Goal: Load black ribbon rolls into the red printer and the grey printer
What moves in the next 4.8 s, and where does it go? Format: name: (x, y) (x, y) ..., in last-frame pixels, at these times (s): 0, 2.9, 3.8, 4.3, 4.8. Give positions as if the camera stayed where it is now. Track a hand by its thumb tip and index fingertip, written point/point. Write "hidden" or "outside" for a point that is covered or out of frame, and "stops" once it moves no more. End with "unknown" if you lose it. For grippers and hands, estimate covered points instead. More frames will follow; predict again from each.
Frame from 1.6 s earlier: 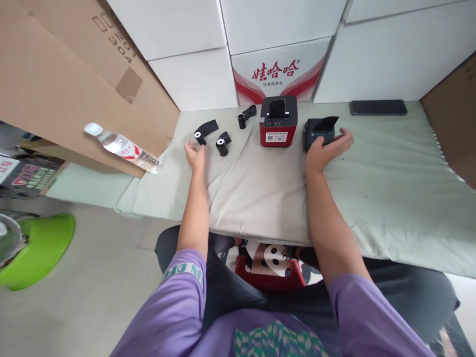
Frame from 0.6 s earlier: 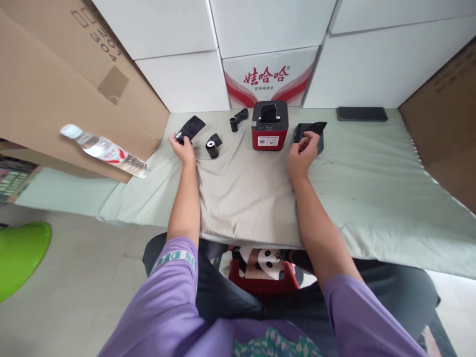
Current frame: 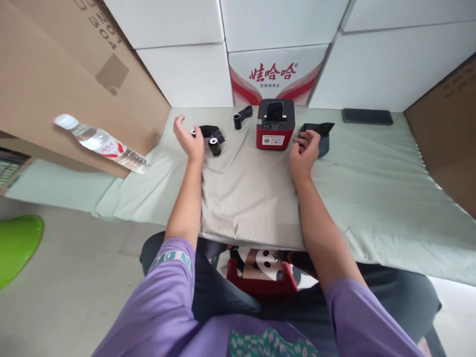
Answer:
red printer: (275, 125) (269, 159) stops
black ribbon roll: hidden (268, 150) (268, 150) (267, 150) (254, 130)
left hand: (199, 130)/(189, 119) (250, 157)/(248, 141) (263, 145)/(263, 142) (263, 151)/(268, 149) (255, 138)/(250, 125)
right hand: (294, 145)/(303, 129) (297, 145)/(289, 131) (293, 143)/(289, 134) (289, 143)/(287, 137) (287, 144)/(286, 138)

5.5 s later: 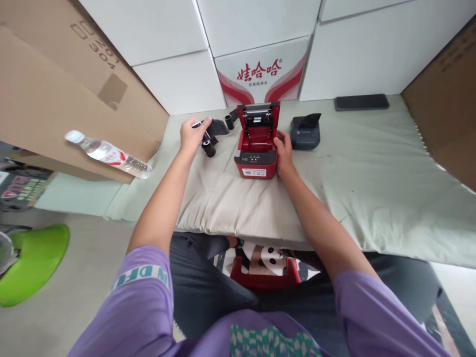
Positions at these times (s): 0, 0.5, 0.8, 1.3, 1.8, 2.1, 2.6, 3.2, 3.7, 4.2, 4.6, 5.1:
black ribbon roll: (191, 138) (191, 138) (191, 138) (191, 138) (189, 137) (191, 119) (260, 125) (259, 141) (260, 145) (256, 150) (260, 152) (254, 149)
black ribbon roll: (202, 126) (218, 133) (218, 133) (219, 142) stops
left hand: (211, 118)/(199, 129) (226, 138)/(219, 131) (226, 135)/(217, 135) (221, 118)/(212, 114) (195, 140)/(189, 135) (190, 109)/(192, 110) (265, 134)/(268, 126) (261, 147)/(263, 141) (260, 152)/(262, 147) (263, 159)/(262, 152) (251, 161)/(255, 156) (248, 152)/(251, 155)
right hand: (275, 137)/(276, 132) (275, 136)/(274, 133) (275, 135)/(274, 132) (275, 135)/(273, 133) (275, 135)/(274, 133) (274, 136)/(274, 133) (274, 134)/(274, 133) (275, 136)/(274, 133) (275, 136)/(274, 134) (278, 132)/(281, 117) (277, 132)/(280, 115) (276, 132)/(275, 114)

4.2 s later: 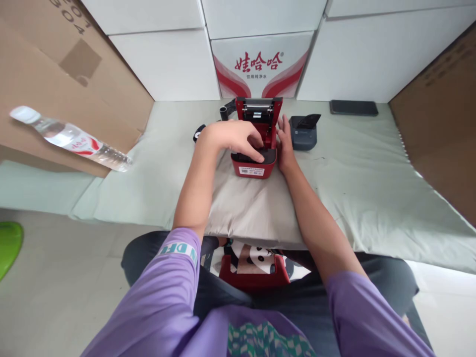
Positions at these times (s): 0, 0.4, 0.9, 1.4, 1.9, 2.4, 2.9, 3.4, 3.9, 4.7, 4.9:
red printer: (254, 156) (256, 154) (255, 153) (254, 153) (255, 151) (255, 150) (255, 151) (254, 151) (252, 133) (257, 133) (256, 133)
left hand: (262, 158)/(261, 150) (249, 159)/(253, 154) (248, 149)/(250, 153) (247, 150)/(249, 153) (249, 134)/(248, 138) (242, 140)/(251, 119) (242, 144)/(250, 127) (239, 138)/(242, 124) (234, 130)/(239, 118) (242, 132)/(240, 116) (241, 132)/(240, 115)
right hand: (279, 130)/(280, 114) (277, 129)/(280, 112) (276, 130)/(276, 110) (282, 129)/(277, 122) (277, 135)/(278, 126) (275, 139)/(280, 120) (272, 140)/(277, 122) (253, 167)/(264, 132) (245, 157)/(264, 116) (253, 153)/(274, 120) (253, 153)/(274, 120)

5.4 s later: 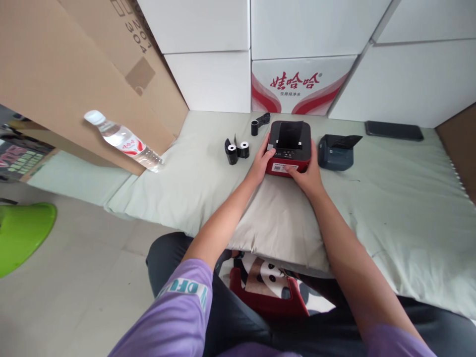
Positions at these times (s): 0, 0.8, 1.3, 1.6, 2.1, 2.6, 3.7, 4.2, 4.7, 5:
red printer: (289, 149) (288, 149) (288, 149) (288, 149) (289, 148) (289, 148) (295, 125) stops
grey printer: (336, 153) (336, 153) (336, 153) (336, 153) (336, 153) (336, 153) (336, 153) (334, 150) (293, 165) (288, 171)
left hand: (274, 147)/(273, 131) (273, 146)/(272, 131) (271, 144)/(272, 131) (267, 143)/(272, 130) (266, 145)/(275, 133) (264, 146)/(271, 143) (288, 136)/(282, 115) (276, 158)/(278, 149) unknown
right hand: (283, 168)/(308, 137) (283, 169)/(308, 137) (283, 169)/(308, 138) (283, 168)/(306, 139) (283, 168)/(307, 138) (283, 169)/(306, 137) (288, 145)/(311, 120) (315, 156)/(353, 142) (277, 178)/(315, 149) (269, 185)/(309, 154)

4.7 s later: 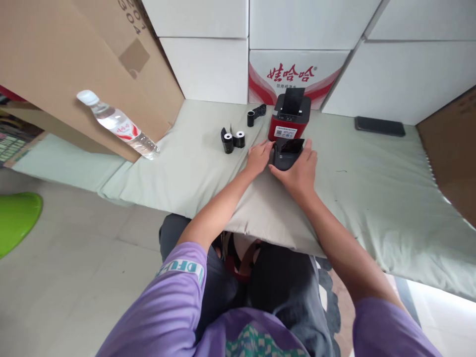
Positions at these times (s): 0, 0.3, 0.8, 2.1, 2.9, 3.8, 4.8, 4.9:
grey printer: (286, 155) (282, 161) (280, 166) stops
right hand: (270, 167)/(307, 139) (263, 174)/(301, 145) (278, 178)/(294, 137) (295, 153)/(293, 138) (286, 167)/(291, 137) (278, 185)/(294, 134) (284, 172)/(299, 134) (287, 168)/(297, 136)

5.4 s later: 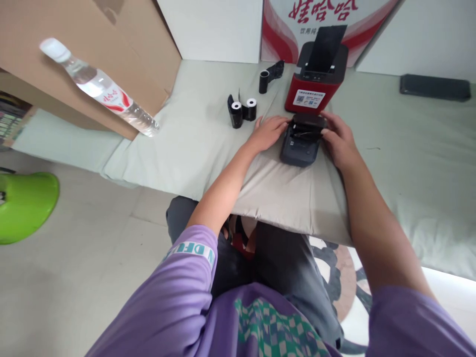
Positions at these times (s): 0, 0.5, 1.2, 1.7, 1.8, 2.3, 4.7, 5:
black ribbon roll: (236, 115) (236, 115) (236, 115) (236, 115) (236, 115) (236, 115) hidden (261, 64)
black ribbon roll: hidden (305, 140) (305, 140) (306, 140) (306, 140) (311, 139) hidden (229, 99)
left hand: (283, 123)/(292, 122) (283, 132)/(297, 127) (302, 123)/(304, 127) (299, 141)/(307, 135) (300, 143)/(306, 136) (306, 139)/(309, 138) unknown

